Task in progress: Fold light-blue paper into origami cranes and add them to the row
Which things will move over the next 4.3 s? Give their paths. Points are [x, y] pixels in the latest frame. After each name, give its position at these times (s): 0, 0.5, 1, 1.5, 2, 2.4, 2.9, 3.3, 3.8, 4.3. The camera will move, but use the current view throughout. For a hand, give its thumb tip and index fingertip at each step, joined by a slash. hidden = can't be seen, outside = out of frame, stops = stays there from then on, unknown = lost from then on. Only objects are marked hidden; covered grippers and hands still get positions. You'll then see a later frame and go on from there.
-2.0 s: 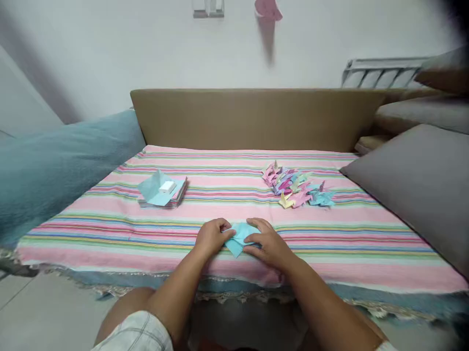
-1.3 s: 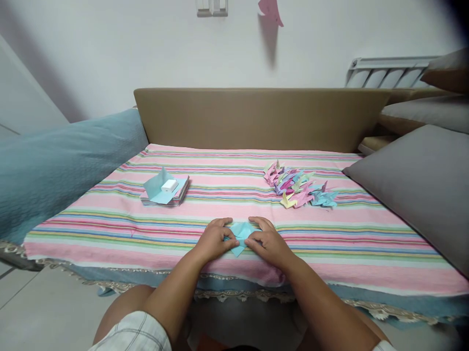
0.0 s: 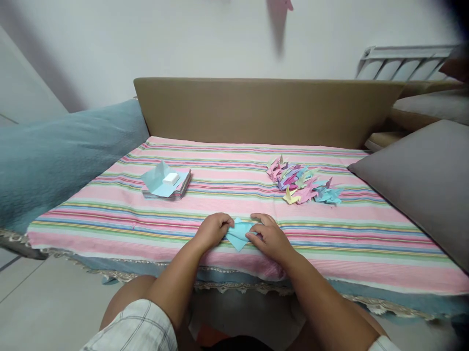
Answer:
left hand: [226, 226]/[234, 227] [238, 234]/[233, 236] [238, 238]/[234, 237] [237, 239]/[232, 238] [232, 235]/[226, 237] [229, 236]/[222, 236] [238, 253]/[246, 250] [244, 260]/[251, 243] stops
right hand: [248, 234]/[249, 236] [248, 234]/[251, 237] [249, 236]/[252, 240] [248, 237]/[253, 240] [248, 236]/[253, 239] [248, 237]/[253, 239] [248, 237]/[253, 239] [256, 232]/[257, 234] [258, 234]/[259, 237] [259, 235]/[260, 238]

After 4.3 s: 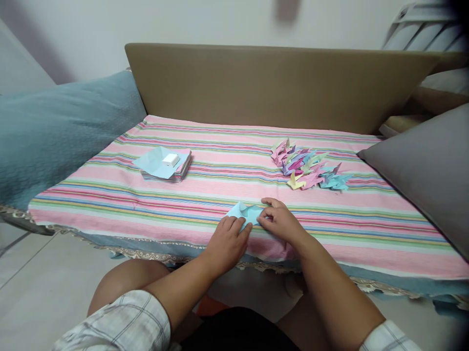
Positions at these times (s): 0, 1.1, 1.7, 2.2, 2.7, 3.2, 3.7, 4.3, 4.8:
right hand: [259, 219]/[260, 221] [257, 220]/[263, 220] [259, 220]/[264, 221] [257, 221]/[265, 222] [261, 221]/[274, 224] [262, 220]/[272, 223] [263, 220]/[272, 224] [262, 220]/[270, 222] [258, 213]/[260, 212]

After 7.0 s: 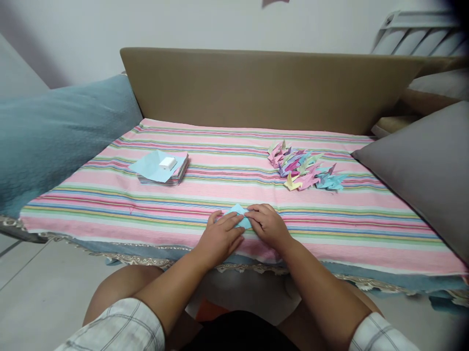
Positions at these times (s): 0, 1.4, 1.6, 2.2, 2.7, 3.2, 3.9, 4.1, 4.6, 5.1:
left hand: [242, 237]/[246, 232] [224, 215]/[230, 217] [222, 215]/[229, 217] [219, 216]/[227, 218] [237, 231]/[251, 217] [243, 237]/[252, 222] [244, 237]/[251, 223] [244, 238]/[251, 223] [245, 238]/[254, 222] [246, 237]/[256, 220]
right hand: [250, 218]/[243, 215] [250, 218]/[242, 216] [251, 218]/[243, 217] [251, 218]/[243, 217] [250, 218]/[242, 218] [259, 218]/[253, 218] [255, 210]/[260, 221] [254, 213]/[259, 220] [256, 212]/[260, 220] [257, 211]/[260, 220]

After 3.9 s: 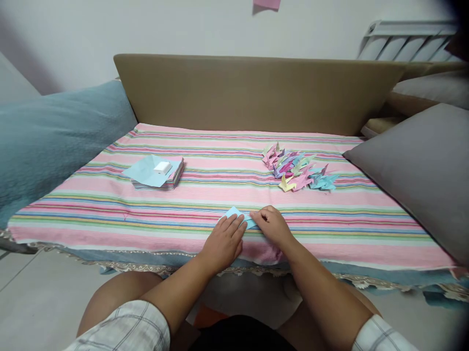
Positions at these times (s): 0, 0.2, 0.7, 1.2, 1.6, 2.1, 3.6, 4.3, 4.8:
right hand: [251, 213]/[256, 223] [250, 215]/[256, 222] [252, 215]/[256, 223] [253, 213]/[257, 222] [257, 211]/[263, 226] [256, 215]/[262, 225] [254, 222]/[248, 216] [261, 231]/[254, 221] [260, 229]/[252, 222]

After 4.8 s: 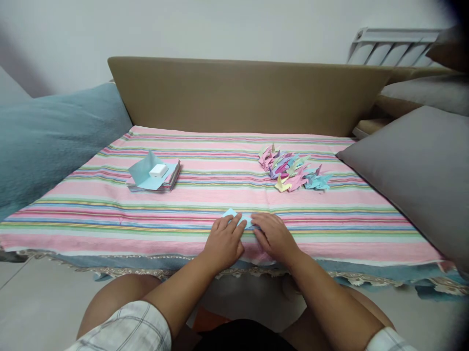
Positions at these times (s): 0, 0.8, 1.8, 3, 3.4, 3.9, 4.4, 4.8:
light-blue folded origami paper: [237, 216] [237, 218] [239, 217] [233, 221] [231, 223] stops
left hand: [238, 240]/[247, 222] [236, 240]/[243, 227] [238, 240]/[246, 228] [227, 249]/[233, 229] [219, 252]/[226, 227] [212, 228]/[210, 221] [218, 222]/[221, 223] [218, 222]/[220, 225]
right hand: [257, 229]/[250, 223] [253, 227]/[248, 219] [257, 230]/[254, 219] [241, 250]/[236, 229] [243, 249]/[237, 230] [244, 248]/[237, 230] [242, 249]/[237, 229] [236, 245]/[237, 223]

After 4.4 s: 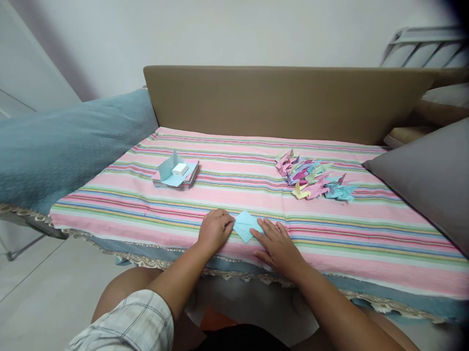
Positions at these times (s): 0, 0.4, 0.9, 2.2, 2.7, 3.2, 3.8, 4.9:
left hand: [232, 222]/[235, 223] [233, 222]/[234, 225] [232, 225]/[234, 225] [251, 248]/[254, 235] [243, 227]/[248, 225] [237, 219]/[234, 201] [254, 250]/[255, 224] [250, 250]/[252, 230]
right hand: [255, 251]/[251, 231] [249, 246]/[251, 224] [251, 245]/[252, 225] [251, 245]/[252, 224] [260, 234]/[257, 223] [261, 223]/[257, 219] [258, 230]/[252, 220] [251, 235]/[247, 222]

